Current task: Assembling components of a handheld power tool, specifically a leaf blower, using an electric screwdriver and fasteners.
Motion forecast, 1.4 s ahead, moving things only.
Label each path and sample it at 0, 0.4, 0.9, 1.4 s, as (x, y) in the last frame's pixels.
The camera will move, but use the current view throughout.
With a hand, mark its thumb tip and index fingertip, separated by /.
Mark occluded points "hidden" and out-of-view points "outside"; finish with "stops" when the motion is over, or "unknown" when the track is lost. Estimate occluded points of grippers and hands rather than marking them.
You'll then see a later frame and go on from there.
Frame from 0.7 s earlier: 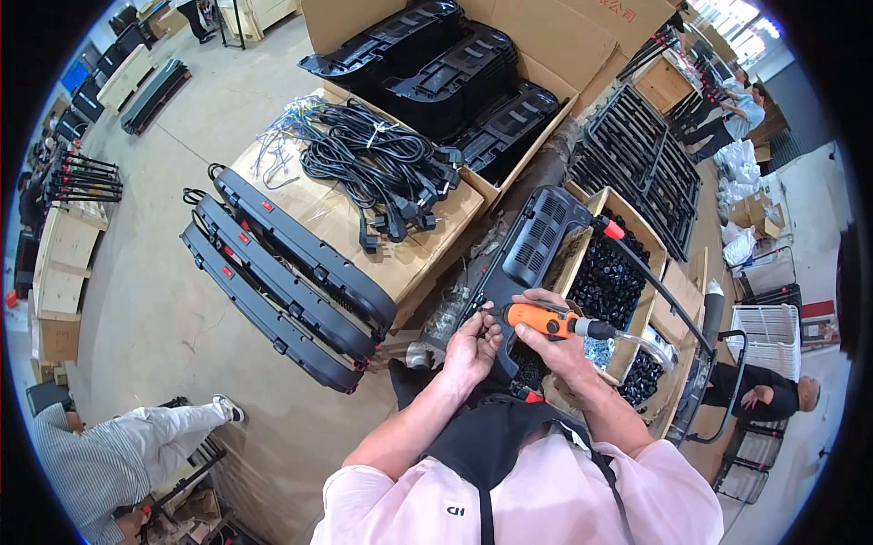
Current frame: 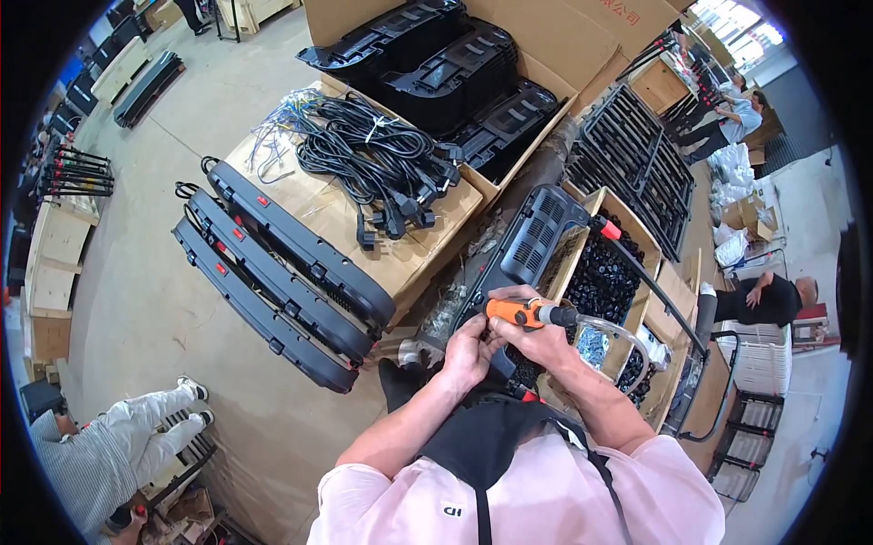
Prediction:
orange power screwdriver: (522, 313) (595, 343) (591, 472) (556, 422)
black tubular frame with plastic motor housing: (522, 270) (522, 270) (522, 270) (494, 262)
left hand: (478, 316)/(491, 315) (480, 316)/(495, 312) (574, 297)/(572, 291) (545, 392)/(521, 384)
right hand: (496, 325)/(497, 297) (571, 351)/(584, 318) (588, 471)/(594, 455) (562, 420)/(555, 418)

